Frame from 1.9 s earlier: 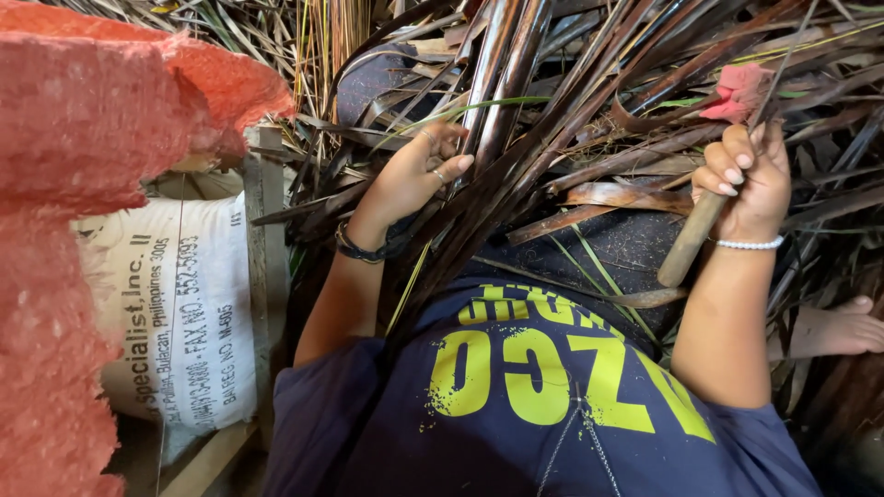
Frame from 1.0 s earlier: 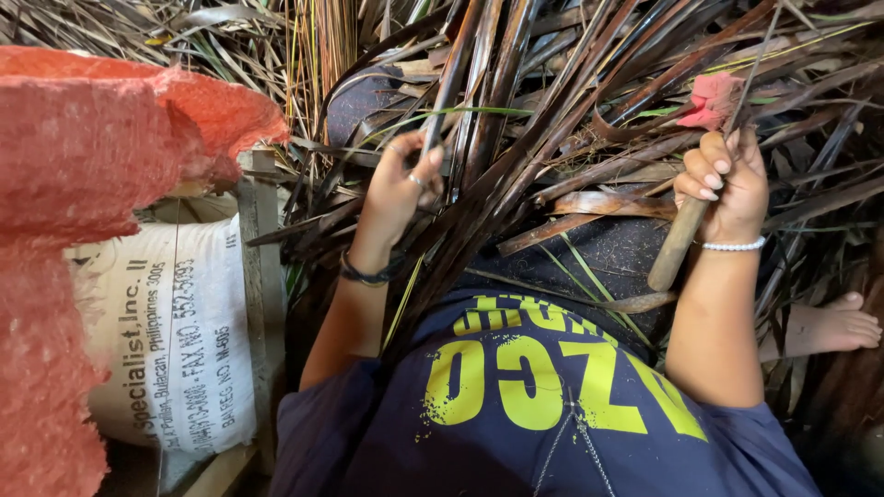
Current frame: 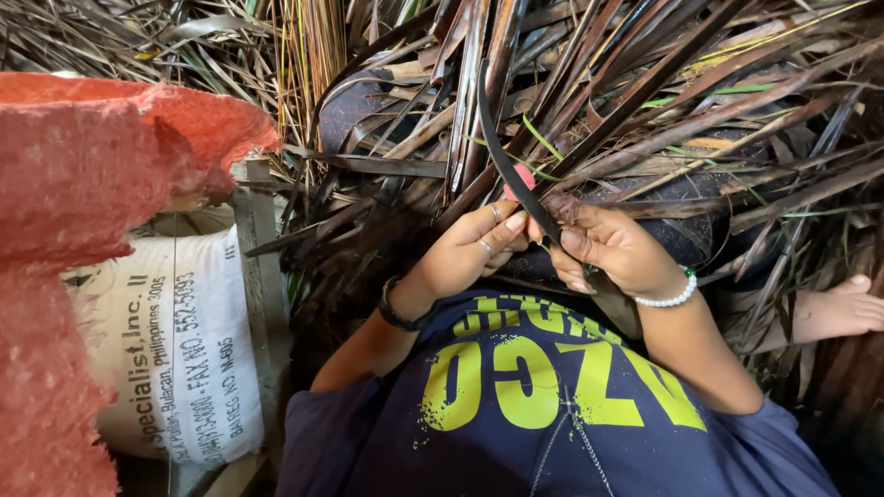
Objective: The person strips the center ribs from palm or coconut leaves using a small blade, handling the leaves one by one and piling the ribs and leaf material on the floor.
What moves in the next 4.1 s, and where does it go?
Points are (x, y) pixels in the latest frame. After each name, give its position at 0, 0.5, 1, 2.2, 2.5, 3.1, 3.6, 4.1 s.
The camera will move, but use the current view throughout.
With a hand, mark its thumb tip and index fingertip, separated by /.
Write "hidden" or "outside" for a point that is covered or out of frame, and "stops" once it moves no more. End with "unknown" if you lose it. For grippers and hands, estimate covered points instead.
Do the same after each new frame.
curved knife with wooden handle: (543, 221) (537, 207) (543, 196) (848, 111) outside outside outside (559, 201)
brown palm leaflet with center rib: (566, 104) (600, 101) (668, 111) (598, 159) (627, 150) (648, 168) (671, 176) (687, 121)
left hand: (524, 215)/(522, 238) (505, 201)/(513, 181) (509, 191)/(519, 171) (347, 262)/(360, 276) (311, 265)/(321, 272) (297, 285)/(301, 272) (349, 293)/(353, 267) (536, 204)/(555, 194)
right hand: (565, 237)/(539, 211) (552, 222)/(537, 203) (555, 202)/(543, 193) (845, 112)/(852, 105) outside unknown

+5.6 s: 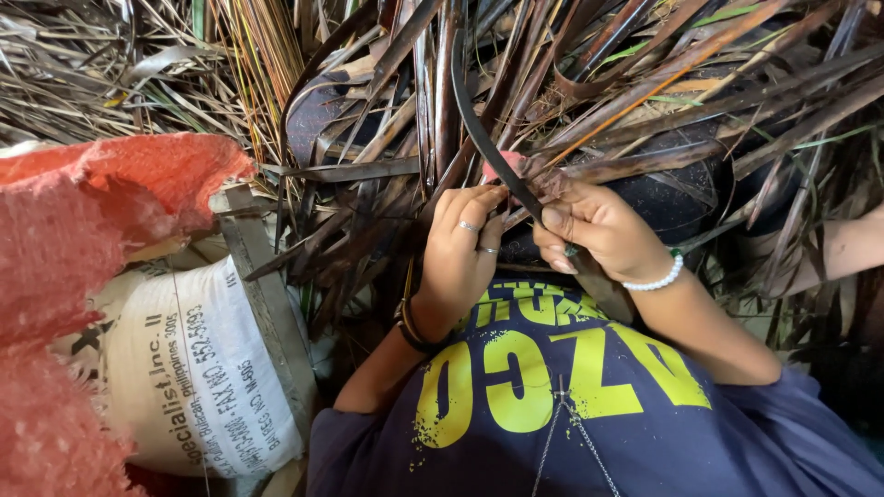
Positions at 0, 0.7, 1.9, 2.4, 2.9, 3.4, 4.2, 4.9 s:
curved knife with wooden handle: (529, 203) (519, 216) (532, 193) (569, 165) (545, 181) (511, 225) (520, 204) (632, 118)
brown palm leaflet with center rib: (642, 94) (645, 105) (629, 103) (647, 99) (628, 104) (628, 119) (636, 83) (642, 89)
left hand: (499, 210)/(503, 193) (502, 216)/(501, 209) (501, 243)/(504, 237) (469, 245)/(481, 251) (480, 262)/(474, 255) (501, 231)/(493, 262) (495, 217)/(508, 199) (462, 243)/(473, 225)
right hand: (549, 211)/(528, 193) (540, 227)/(514, 218) (564, 220)/(552, 217) (591, 178)/(591, 205) (570, 197)/(559, 213) (536, 232)/(516, 240) (544, 207)/(525, 211) (634, 146)/(629, 156)

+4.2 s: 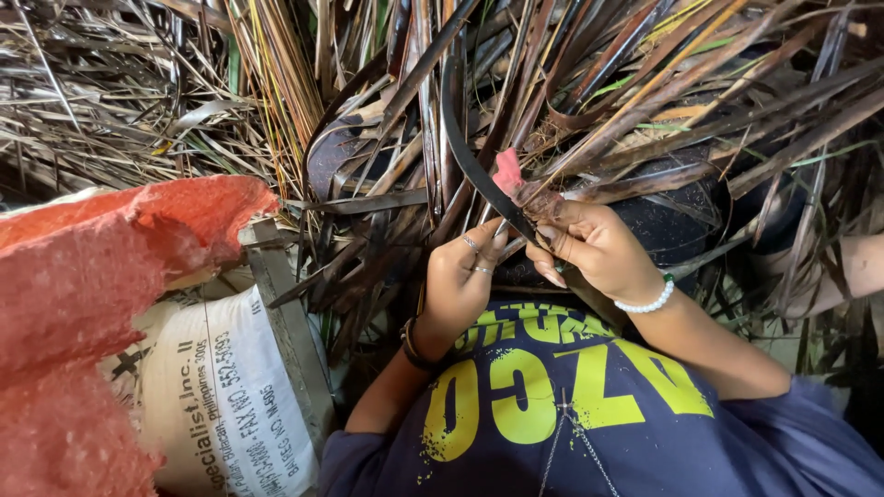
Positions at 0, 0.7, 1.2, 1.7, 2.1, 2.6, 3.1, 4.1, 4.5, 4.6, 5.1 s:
curved knife with wooden handle: (521, 222) (621, 139) (571, 172) (560, 188) (602, 157) (655, 134) (582, 171) (848, 96) outside outside (538, 212)
brown palm leaflet with center rib: (622, 108) (628, 113) (627, 129) (618, 139) (594, 160) (579, 167) (658, 145) (603, 169) (541, 192) (543, 188) (613, 152)
left hand: (498, 235)/(510, 219) (468, 262)/(479, 244) (472, 272)/(490, 272) (468, 272)/(485, 280) (440, 294)/(458, 302) (378, 331)/(388, 322) (532, 219)/(550, 228) (346, 274)/(362, 286) (255, 244)/(272, 255) (243, 235)/(260, 246) (513, 215)/(531, 206)
right hand: (544, 224)/(526, 229) (625, 164)/(620, 174) (588, 198)/(566, 191) (579, 210)/(561, 207) (617, 180)/(598, 156) (662, 155)/(651, 105) (601, 203)/(571, 174) (853, 80)/(866, 46) outside outside (563, 221)/(544, 181)

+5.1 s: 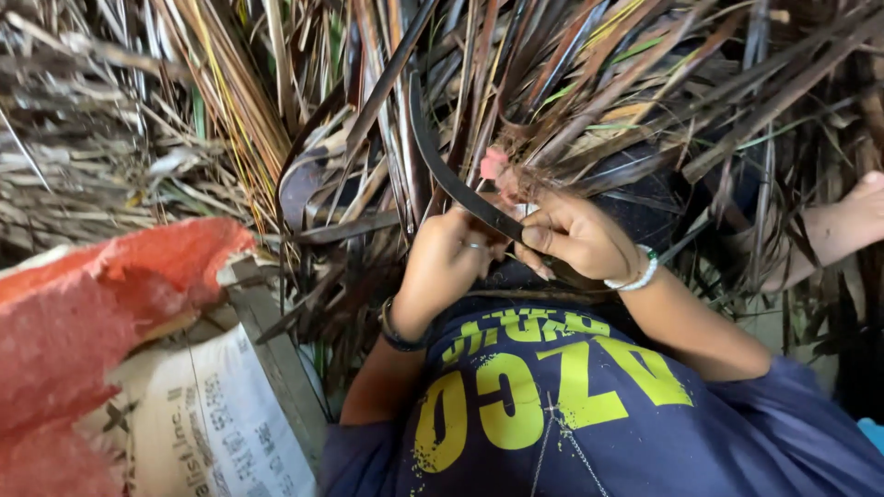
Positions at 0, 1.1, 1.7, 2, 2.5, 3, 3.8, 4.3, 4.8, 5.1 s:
curved knife with wooden handle: (504, 224) (542, 163) (584, 137) (575, 142) (560, 154) (487, 238) (567, 151) (594, 133) (620, 123) (777, 98)
brown palm leaflet with center rib: (566, 159) (535, 161) (537, 168) (529, 173) (522, 174) (513, 180) (518, 187) (515, 188) (516, 193) (508, 206)
left hand: (481, 229)/(497, 219) (433, 271)/(439, 259) (418, 290)/(426, 284) (410, 299)/(416, 286) (412, 299)/(422, 294) (424, 292)/(428, 281) (400, 318)/(412, 324) (390, 324)/(401, 329) (379, 331)/(392, 334) (274, 339)/(286, 343)
right hand: (528, 230)/(505, 194) (555, 171)/(534, 175) (592, 157)/(571, 154) (584, 162)/(560, 146) (569, 170)/(538, 134) (512, 244)/(498, 252) (574, 161)/(553, 124) (597, 139)/(581, 95) (623, 127)/(607, 90) (773, 80)/(795, 80)

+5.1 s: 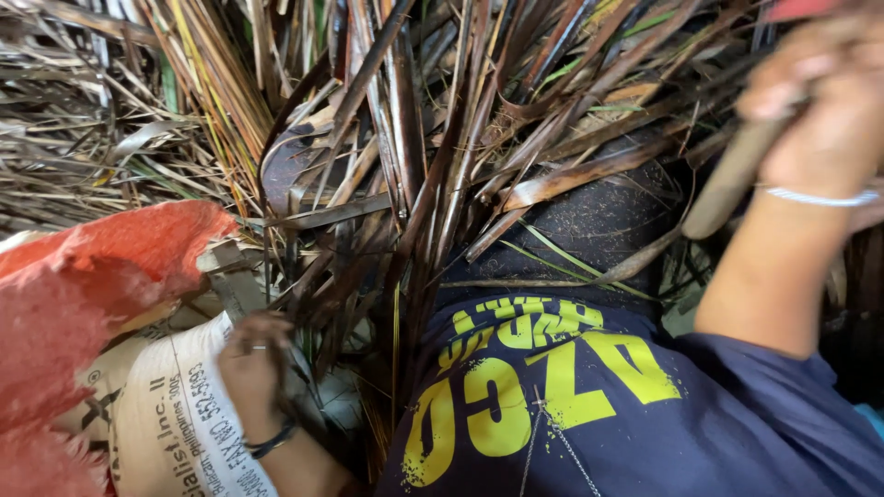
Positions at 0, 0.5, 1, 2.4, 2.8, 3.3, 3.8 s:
curved knife with wooden handle: (808, 76) (490, 240) (677, 143) (516, 227) (514, 211) (511, 220) (652, 129)
brown palm leaflet with center rib: (511, 186) (404, 215) (621, 148) (551, 203) (538, 189) (517, 188) (504, 176)
left hand: (266, 326)/(278, 331) (315, 211)/(304, 234) (513, 260)/(523, 227) (498, 244)/(514, 245) (481, 241)/(495, 262) (476, 257)/(489, 271) (466, 272)/(476, 288)
right hand: (805, 55)/(831, 56) (547, 270)/(501, 242) (687, 150)/(665, 176) (550, 241)/(519, 230) (547, 224)/(526, 219) (550, 236)/(516, 198) (627, 126)/(614, 114)

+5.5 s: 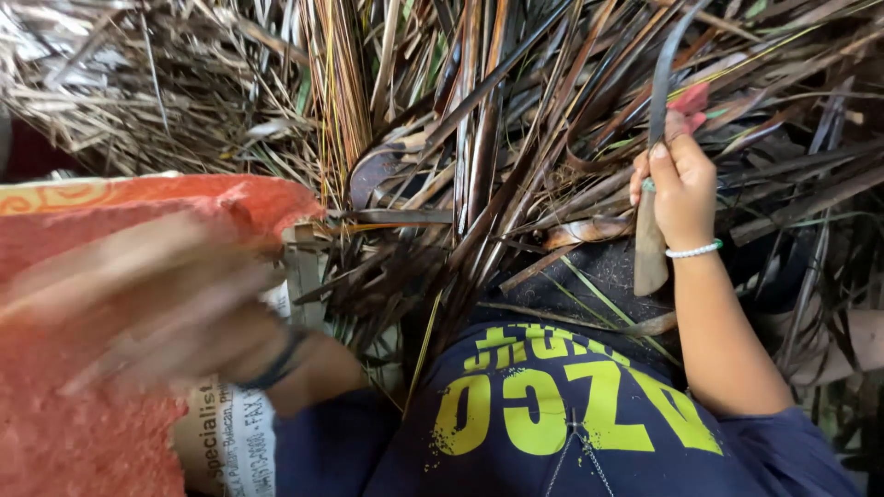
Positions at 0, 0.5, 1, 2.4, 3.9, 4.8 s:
curved knife with wooden handle: (655, 145) (644, 137) (653, 141) (689, 138) (693, 127) (689, 137)
brown palm leaflet with center rib: (493, 76) (493, 76) (493, 76) (473, 51) (404, 51) (432, 69)
dark narrow palm leaf strip: (483, 88) (483, 88) (489, 66) (618, 103) stops
left hand: (175, 244)/(159, 244) (288, 51)/(295, 27) (419, 120)/(423, 106) (461, 151)/(447, 144) (433, 171)/(428, 136) (425, 155)/(406, 114)
right hand: (656, 148)/(651, 121) (642, 138)/(632, 160) (655, 144)/(653, 114) (690, 145)/(703, 102) (695, 135)/(706, 91) (692, 138)/(703, 94)

